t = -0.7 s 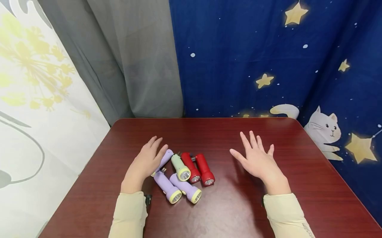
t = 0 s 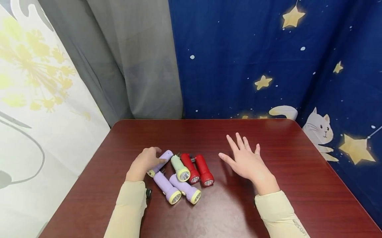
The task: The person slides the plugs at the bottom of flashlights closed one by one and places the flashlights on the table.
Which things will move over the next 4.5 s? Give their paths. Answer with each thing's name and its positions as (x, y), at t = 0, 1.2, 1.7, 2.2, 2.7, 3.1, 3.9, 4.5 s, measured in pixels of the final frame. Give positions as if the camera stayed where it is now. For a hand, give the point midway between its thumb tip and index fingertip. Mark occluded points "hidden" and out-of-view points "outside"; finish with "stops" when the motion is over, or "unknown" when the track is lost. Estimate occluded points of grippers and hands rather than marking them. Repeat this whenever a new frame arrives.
purple flashlight with yellow rim: (162, 161) (160, 143) (176, 146) (194, 153) (204, 153) (208, 154) (207, 152) (207, 151)
left hand: (159, 157) (156, 139) (173, 144) (193, 151) (201, 152) (206, 153) (204, 149) (204, 148)
right hand: (220, 145) (215, 145) (211, 144) (204, 149) (200, 150) (205, 148) (205, 145) (203, 145)

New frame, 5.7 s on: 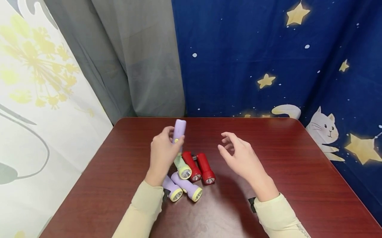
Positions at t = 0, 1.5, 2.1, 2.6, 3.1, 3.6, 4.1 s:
purple flashlight with yellow rim: (178, 134) (156, 134) (157, 133) (154, 134) stops
left hand: (175, 133) (151, 131) (152, 131) (157, 126) (174, 148) (176, 154) (176, 151)
right hand: (217, 141) (225, 146) (225, 146) (226, 147) (223, 147) (220, 146) (219, 144)

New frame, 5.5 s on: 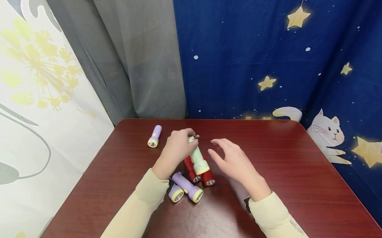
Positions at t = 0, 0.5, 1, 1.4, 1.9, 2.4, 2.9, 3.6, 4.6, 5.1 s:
pale green flashlight: (198, 157) (207, 154) (208, 152) (206, 151) (204, 150) (205, 152) (205, 152) (205, 151) (192, 141) (174, 130)
left hand: (193, 139) (202, 136) (205, 137) (205, 142) (204, 143) (206, 147) (206, 147) (206, 146) (191, 131) (171, 118)

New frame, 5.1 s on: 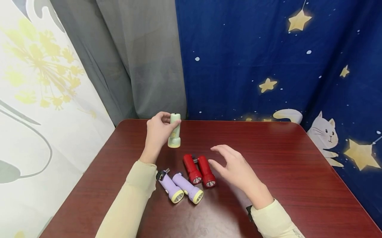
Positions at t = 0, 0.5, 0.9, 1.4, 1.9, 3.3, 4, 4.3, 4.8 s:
pale green flashlight: (175, 131) (171, 130) (171, 131) (173, 135) (172, 136) (172, 141) (172, 135) stops
red flashlight: (192, 169) (192, 169) (192, 169) (192, 169) (192, 169) (192, 169) (192, 169) (192, 169) (203, 166)
left hand: (172, 119) (169, 119) (168, 123) (170, 128) (168, 130) (169, 130) (184, 147) (185, 154) (187, 157)

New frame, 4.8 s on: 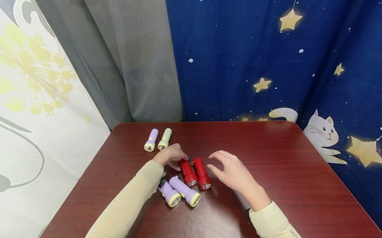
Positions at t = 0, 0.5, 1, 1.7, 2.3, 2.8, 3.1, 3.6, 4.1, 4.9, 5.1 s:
red flashlight: (189, 172) (185, 166) (188, 152) (203, 148) (205, 148) (208, 151) (210, 151) (212, 151) (211, 150) (204, 149) (204, 149)
left hand: (183, 159) (181, 152) (183, 136) (199, 135) (205, 143) (210, 150) (212, 151) (213, 151) (212, 150) (202, 139) (202, 140)

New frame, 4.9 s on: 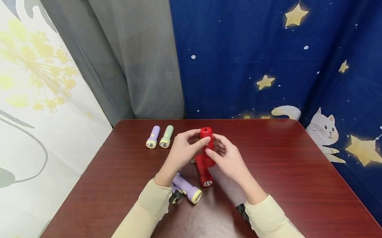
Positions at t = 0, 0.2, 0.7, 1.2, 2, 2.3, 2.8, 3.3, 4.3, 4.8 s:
red flashlight: (207, 145) (207, 146) (207, 145) (185, 124) (180, 133) (181, 136) (181, 138) stops
left hand: (205, 136) (205, 137) (204, 135) (183, 116) (177, 127) (179, 130) (178, 131) (178, 132) (178, 128) (180, 125)
right hand: (205, 143) (206, 143) (206, 144) (205, 150) (206, 153) (207, 153) (206, 154) (206, 155) (204, 156) (203, 156)

